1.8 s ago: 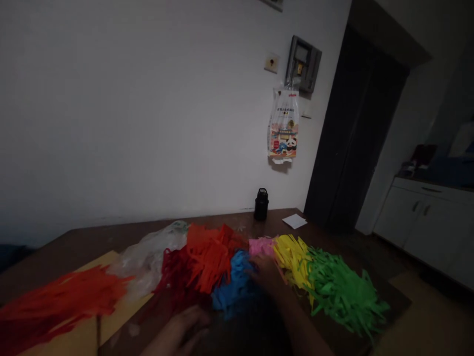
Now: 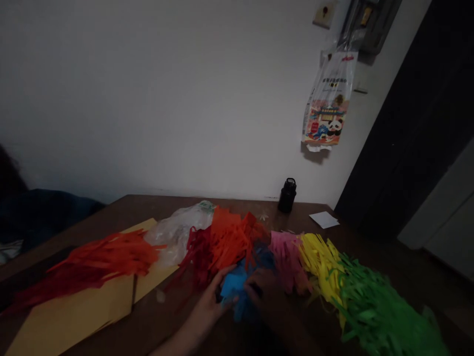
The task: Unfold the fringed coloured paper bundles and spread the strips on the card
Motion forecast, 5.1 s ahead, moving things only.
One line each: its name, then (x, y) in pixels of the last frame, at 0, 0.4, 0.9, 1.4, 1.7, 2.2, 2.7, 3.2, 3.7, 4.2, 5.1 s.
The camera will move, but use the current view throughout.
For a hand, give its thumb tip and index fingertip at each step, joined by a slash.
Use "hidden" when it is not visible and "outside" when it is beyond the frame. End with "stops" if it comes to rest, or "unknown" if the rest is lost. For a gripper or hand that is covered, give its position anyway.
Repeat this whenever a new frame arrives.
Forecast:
blue fringed paper sheet: hidden hidden hidden hidden hidden hidden hidden (276, 274) (323, 246) (366, 262) outside
blue fringed paper bundle: (241, 285) (242, 284) (241, 288) (244, 291) (244, 293) (241, 294) (244, 311) (249, 291) (251, 283) (256, 276) (249, 284)
left hand: (239, 295)/(235, 268) (238, 293)/(236, 268) (238, 295)/(237, 272) (238, 300)/(244, 290) (239, 293)/(245, 300) (236, 294)/(236, 281) (236, 299)/(238, 305) (232, 308)/(243, 309) (230, 266)/(226, 265) (260, 250)/(248, 229) outside/(187, 331)
right hand: (248, 286)/(246, 290) (245, 295)/(244, 288) (244, 300)/(244, 292) (251, 284)/(248, 290) (251, 282)/(248, 289) (250, 284)/(246, 286) (256, 276)/(250, 278) (292, 251)/(287, 251) (362, 242)/(359, 243) (407, 255)/(394, 251) outside

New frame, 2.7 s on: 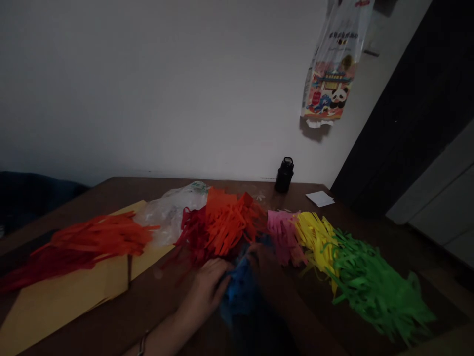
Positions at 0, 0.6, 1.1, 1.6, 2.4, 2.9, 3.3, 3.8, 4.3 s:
blue fringed paper sheet: hidden (271, 250) (318, 223) (364, 237) outside outside outside outside outside
blue fringed paper bundle: (241, 283) (245, 266) (246, 259) (252, 253) (243, 261) stops
left hand: (232, 274)/(234, 279) (228, 283)/(239, 283) (224, 244)/(220, 244) (255, 229)/(242, 208) outside/(180, 308) outside outside outside outside
right hand: (251, 253)/(245, 255) (287, 228)/(283, 229) (358, 219)/(354, 219) (408, 229)/(392, 226) outside (205, 341)/(185, 340) (195, 346)/(182, 342) (246, 355)/(217, 327) outside

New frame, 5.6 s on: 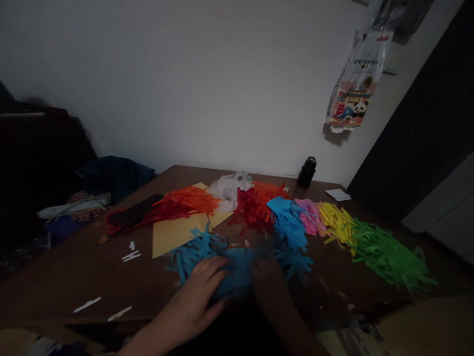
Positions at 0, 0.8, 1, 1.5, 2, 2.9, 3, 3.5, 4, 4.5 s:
blue fringed paper sheet: (238, 270) (243, 262) (240, 263) (248, 261) (241, 260) (240, 271) (241, 272) (243, 265) (233, 262) (242, 269)
left hand: (220, 293)/(233, 275) (225, 254)/(224, 259) (226, 255)/(226, 258) (228, 253)/(226, 260) (228, 251)/(227, 259) (221, 278)/(231, 277) (225, 274)/(227, 280) (225, 252)/(227, 255) unknown
right hand: (254, 271)/(249, 272) (264, 254)/(263, 254) (252, 259)/(249, 247) (280, 276)/(277, 275) (255, 267)/(252, 269) (257, 281)/(252, 281) (258, 275)/(255, 276) (260, 254)/(258, 250) (244, 263)/(247, 271) (251, 266)/(249, 267)

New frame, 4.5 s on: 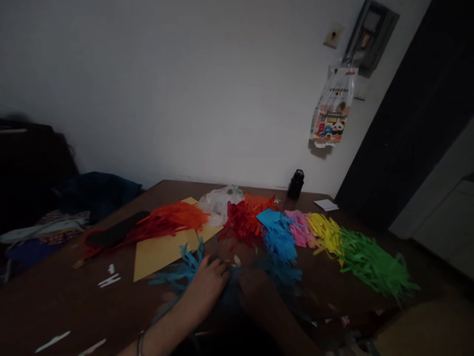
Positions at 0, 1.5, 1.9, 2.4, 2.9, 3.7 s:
left hand: (226, 277)/(230, 282) (217, 282)/(218, 287) (215, 278)/(219, 273) (220, 284)/(226, 277) (220, 284)/(218, 294) (217, 278)/(219, 281)
right hand: (241, 283)/(239, 285) (254, 281)/(251, 283) (251, 268)/(251, 267) (236, 281)/(239, 286) (240, 285)/(244, 291) (237, 280)/(238, 286)

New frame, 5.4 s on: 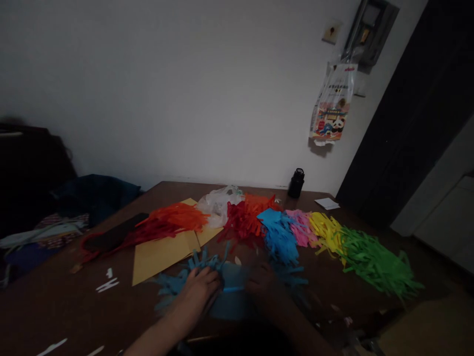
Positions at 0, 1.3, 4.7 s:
blue fringed paper sheet: (233, 292) (240, 284) hidden
left hand: (221, 287)/(220, 297) (225, 307)/(241, 306) unknown
right hand: (245, 286)/(250, 293) (251, 254)/(250, 261) unknown

